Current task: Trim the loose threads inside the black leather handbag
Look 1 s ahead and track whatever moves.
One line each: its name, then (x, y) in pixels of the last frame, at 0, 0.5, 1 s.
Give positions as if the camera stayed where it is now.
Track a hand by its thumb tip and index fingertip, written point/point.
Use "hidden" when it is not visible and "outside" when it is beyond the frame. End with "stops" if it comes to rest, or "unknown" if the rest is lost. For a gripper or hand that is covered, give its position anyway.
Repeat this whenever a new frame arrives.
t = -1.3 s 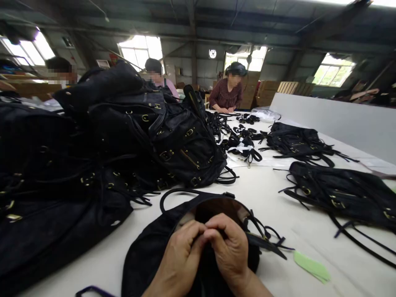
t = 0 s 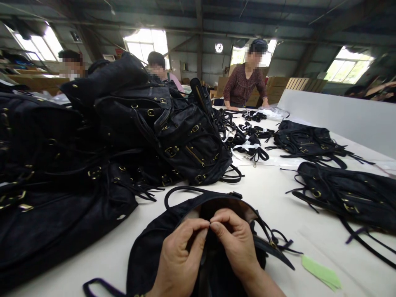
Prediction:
left hand: (205, 230)/(211, 225) (204, 230)/(206, 226) (204, 232)/(193, 248)
right hand: (212, 223)/(212, 226) (211, 226)/(211, 229) (211, 229)/(213, 236)

